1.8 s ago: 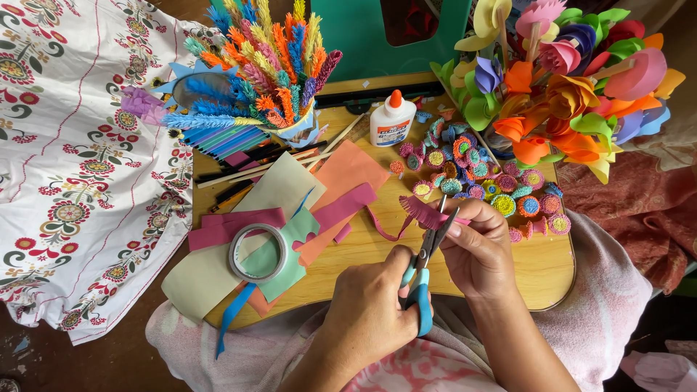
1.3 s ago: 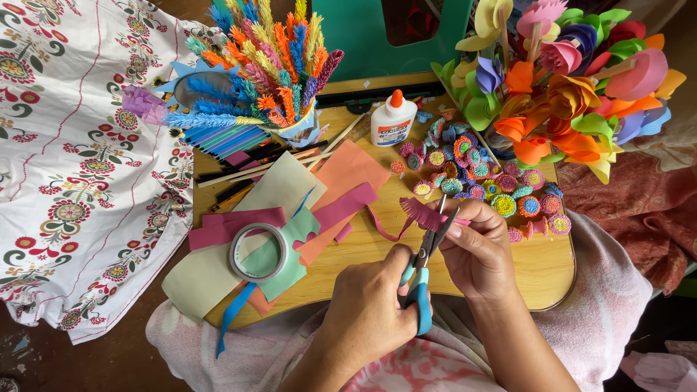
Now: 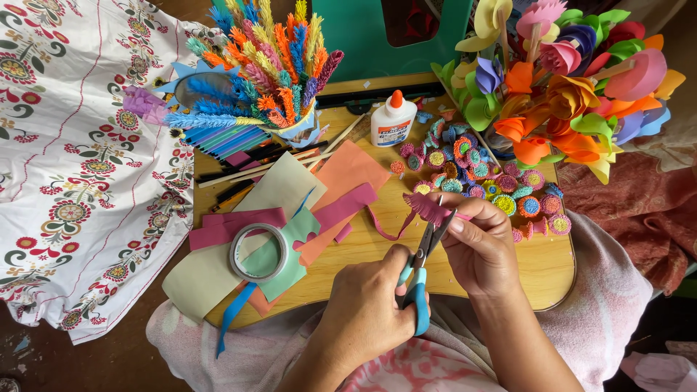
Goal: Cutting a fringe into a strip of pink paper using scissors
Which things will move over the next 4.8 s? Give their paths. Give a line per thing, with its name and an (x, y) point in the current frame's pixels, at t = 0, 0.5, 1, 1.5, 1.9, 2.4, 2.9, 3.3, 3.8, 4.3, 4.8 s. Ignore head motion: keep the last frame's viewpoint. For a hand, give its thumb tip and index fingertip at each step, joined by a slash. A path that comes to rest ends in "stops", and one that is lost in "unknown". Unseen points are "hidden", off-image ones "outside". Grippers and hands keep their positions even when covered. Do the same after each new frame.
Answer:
left hand: (409, 297)/(411, 276) (412, 292)/(409, 275) (418, 288)/(409, 277) (408, 304)/(411, 266) (409, 307)/(412, 272) (416, 296)/(413, 277) (418, 288)/(411, 279) (415, 290)/(411, 276) (419, 292)/(412, 279) (415, 285)/(407, 276) (412, 282)/(403, 274)

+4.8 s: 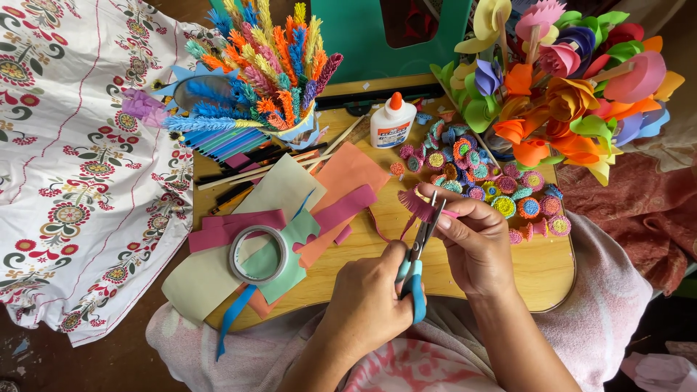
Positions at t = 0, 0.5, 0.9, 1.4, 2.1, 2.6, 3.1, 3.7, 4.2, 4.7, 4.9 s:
left hand: (411, 283)/(403, 276) (404, 286)/(402, 275) (405, 286)/(401, 278) (408, 281)/(399, 277) (407, 290)/(401, 279) (403, 289)/(400, 278) (407, 293)/(402, 282) (411, 290)/(404, 281) (405, 293)/(398, 285) (398, 297)/(402, 279) (404, 293)/(400, 281)

